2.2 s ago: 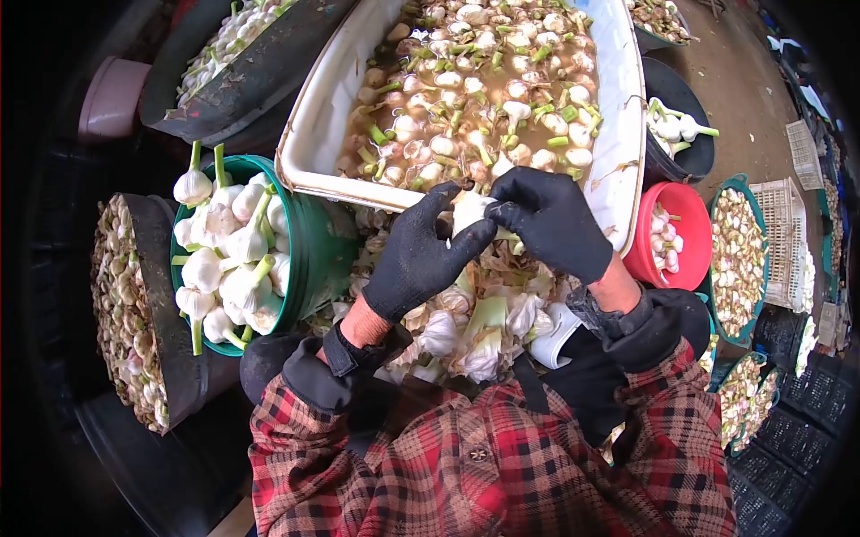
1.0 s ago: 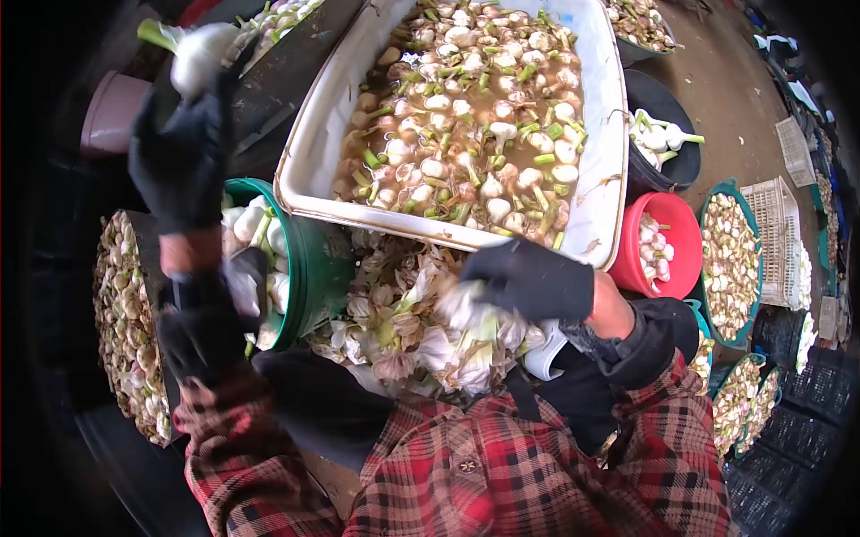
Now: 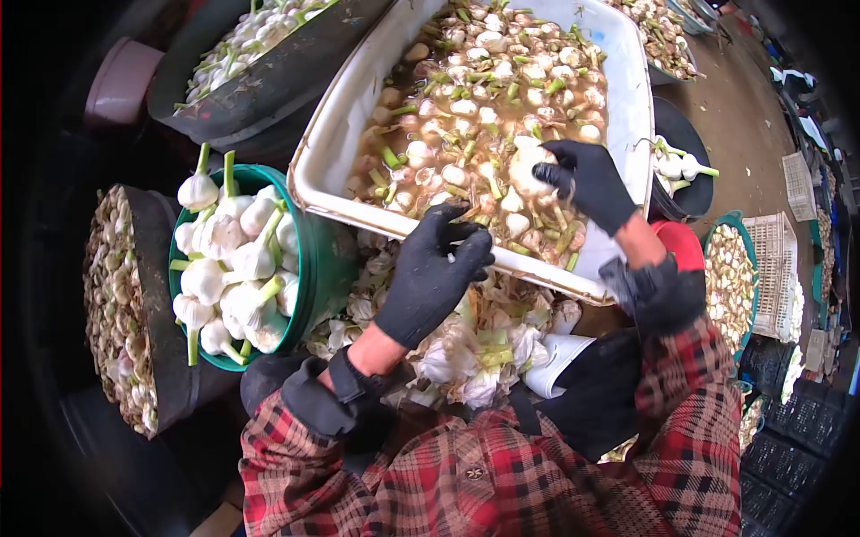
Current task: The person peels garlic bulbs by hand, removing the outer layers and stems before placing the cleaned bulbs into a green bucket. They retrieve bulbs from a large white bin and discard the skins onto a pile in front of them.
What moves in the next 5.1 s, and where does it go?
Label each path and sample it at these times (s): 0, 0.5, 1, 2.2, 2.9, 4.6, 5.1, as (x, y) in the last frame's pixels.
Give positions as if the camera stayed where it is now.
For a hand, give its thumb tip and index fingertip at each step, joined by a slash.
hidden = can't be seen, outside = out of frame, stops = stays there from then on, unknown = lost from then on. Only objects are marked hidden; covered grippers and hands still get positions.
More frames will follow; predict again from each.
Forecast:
white garlic bulb with green stem: (532, 169) (465, 218) (472, 231) (487, 260) (486, 267) (186, 27) hidden
left hand: (482, 234)/(475, 215) (471, 237)/(450, 213) (474, 247)/(457, 222) (503, 282)/(487, 251) (499, 288)/(480, 231) (155, 61)/(209, 21) (402, 214)/(406, 181)
right hand: (535, 170)/(543, 150) (499, 227)/(505, 211) (510, 233)/(514, 229) (516, 253)/(522, 246) (510, 251)/(512, 246) (499, 395)/(484, 362) (482, 163)/(461, 146)

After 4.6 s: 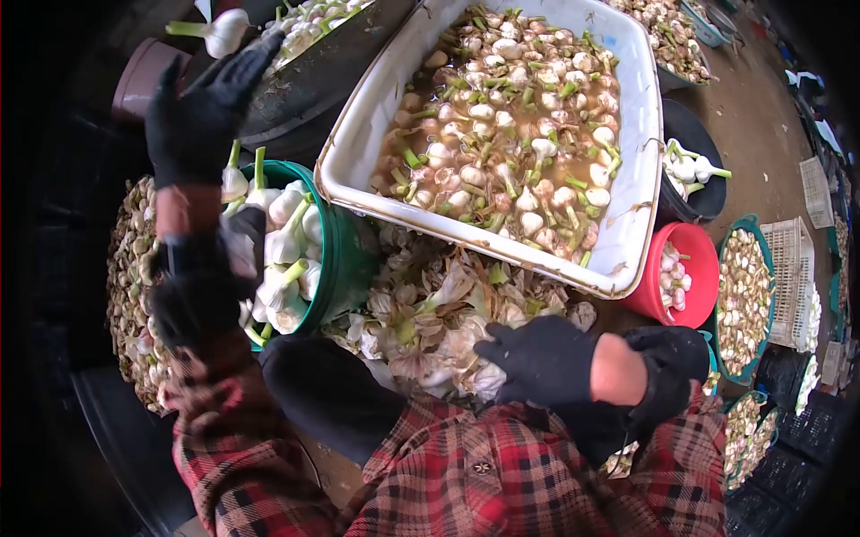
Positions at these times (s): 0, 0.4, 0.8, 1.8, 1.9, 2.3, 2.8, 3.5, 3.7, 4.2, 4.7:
white garlic bulb with green stem: hidden hidden (463, 152) (460, 213) (459, 216) (464, 217) (460, 219) (478, 232) (478, 232) (478, 228) (472, 225)
left hand: (197, 59)/(246, 28) (416, 200)/(421, 172) (423, 191)/(443, 188) (465, 225)/(453, 197) (465, 229)/(457, 200) (474, 225)/(458, 194) (469, 228)/(454, 202) (480, 243)/(473, 215) (476, 241)/(475, 199) (485, 241)/(483, 191) (484, 240)/(484, 195)
right hand: (505, 379)/(491, 346) (497, 163)/(477, 147) (495, 163)/(488, 152) (486, 219)/(486, 209) (484, 223)/(488, 218) (488, 223)/(501, 219) (490, 217)/(493, 213) (518, 219)/(521, 222) (536, 207)/(532, 201) (505, 235)/(507, 220) (499, 236)/(503, 224)

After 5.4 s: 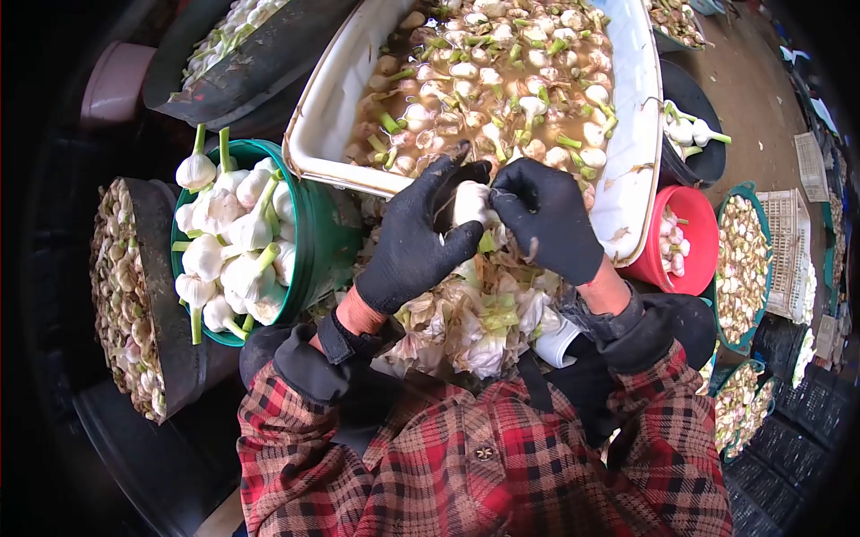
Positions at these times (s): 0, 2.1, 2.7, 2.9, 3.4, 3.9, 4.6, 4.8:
white garlic bulb with green stem: (470, 205) (217, 3) hidden hidden hidden hidden hidden hidden
large white garlic bulb: hidden hidden (430, 111) (415, 136) (419, 153) (451, 168) stops
left hand: (480, 228)/(467, 154) (205, 45)/(255, 12) (355, 140)/(386, 144) (379, 142)/(421, 144) (436, 175)/(400, 138) (445, 187)/(437, 131) (442, 172)/(457, 152) (449, 175)/(467, 155)
right hand: (495, 198)/(499, 194) (473, 230)/(458, 200) (457, 122)/(458, 116) (460, 143)/(445, 126) (458, 157)/(464, 147) (532, 145)/(533, 137) (490, 173)/(489, 159) (489, 177)/(488, 161)

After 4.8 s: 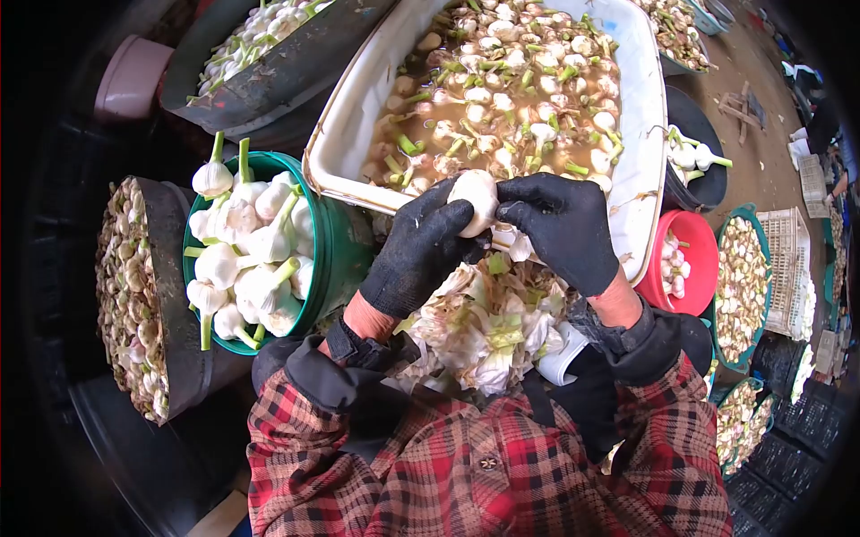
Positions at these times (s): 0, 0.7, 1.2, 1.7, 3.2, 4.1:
large white garlic bulb: (473, 201) (489, 231) (482, 212) (495, 240) hidden hidden
left hand: (471, 204)/(486, 184) (497, 257)/(488, 207) (494, 227)/(471, 194) (503, 267)/(491, 191) (271, 96)/(326, 74) (469, 203)/(462, 191)
right hand: (506, 206)/(505, 191) (518, 209)/(519, 203) (513, 204)/(513, 197) (515, 202)/(513, 201) (503, 190)/(498, 176) (494, 192)/(487, 176)

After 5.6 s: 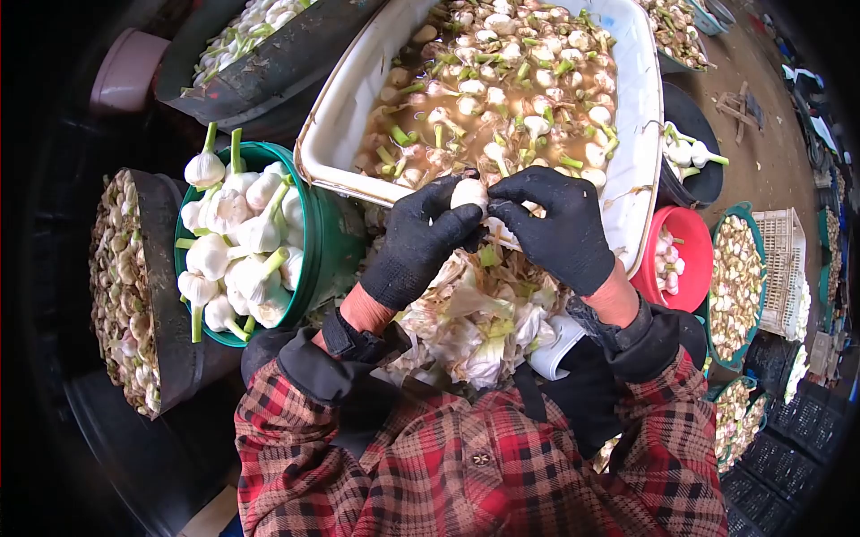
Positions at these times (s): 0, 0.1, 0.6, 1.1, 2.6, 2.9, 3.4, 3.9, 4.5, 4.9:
white garlic bulb with green stem: (469, 199) (470, 203) (477, 214) (487, 229) (413, 234) (430, 244) (437, 240) hidden hidden hidden
pinkish garlic bulb: hidden hidden hidden hidden hidden hidden (477, 157) (456, 188) (461, 199) (465, 200)
left hand: (473, 206)/(480, 193) (478, 209)/(480, 194) (484, 221)/(491, 209) (489, 242)/(486, 203) (437, 209)/(435, 206) (443, 190)/(462, 210) (437, 193)/(462, 191) (472, 209)/(442, 171) (472, 218)/(450, 177) (469, 218)/(451, 181)
right hand: (499, 208)/(501, 194) (501, 207)/(504, 198) (505, 219)/(501, 207) (507, 218)/(513, 211) (518, 278)/(502, 254) (495, 171)/(506, 165) (508, 177)/(507, 167) (488, 192)/(490, 178) (492, 205)/(496, 201) (490, 206)/(498, 204)

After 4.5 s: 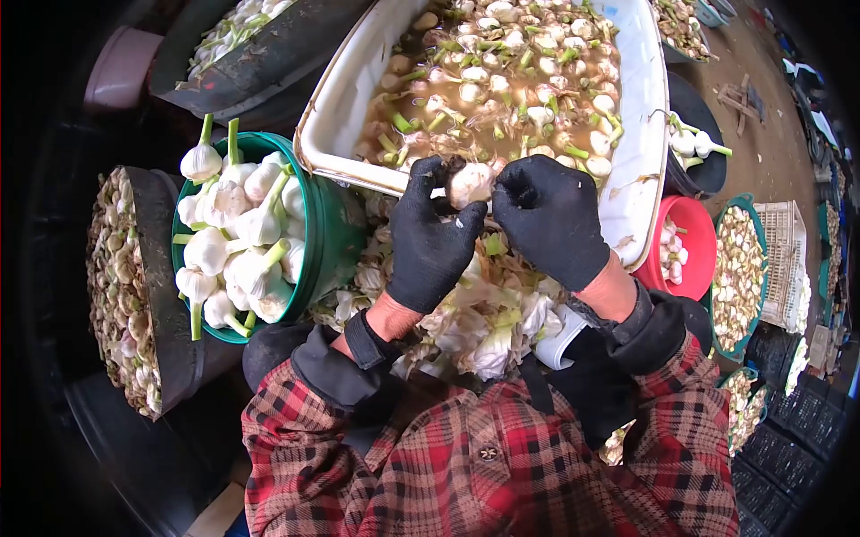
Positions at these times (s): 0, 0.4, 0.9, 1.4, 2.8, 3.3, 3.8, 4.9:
pinkish garlic bulb: (470, 185) (474, 186) (469, 182) (472, 194) (493, 194) (494, 210) (496, 207) (490, 215)
left hand: (482, 205)/(458, 162) (479, 205)/(459, 167) (477, 198)/(456, 165) (460, 212)/(443, 181) (497, 211)/(500, 183) (502, 229)/(497, 201) (505, 226)/(503, 192) (498, 224)/(484, 204)
right hand: (503, 191)/(507, 187) (501, 192)/(508, 190) (506, 188)/(513, 175) (511, 207)/(511, 194) (518, 208)/(517, 185) (527, 209)/(528, 203) (528, 211)/(527, 196) (517, 214)/(516, 206)

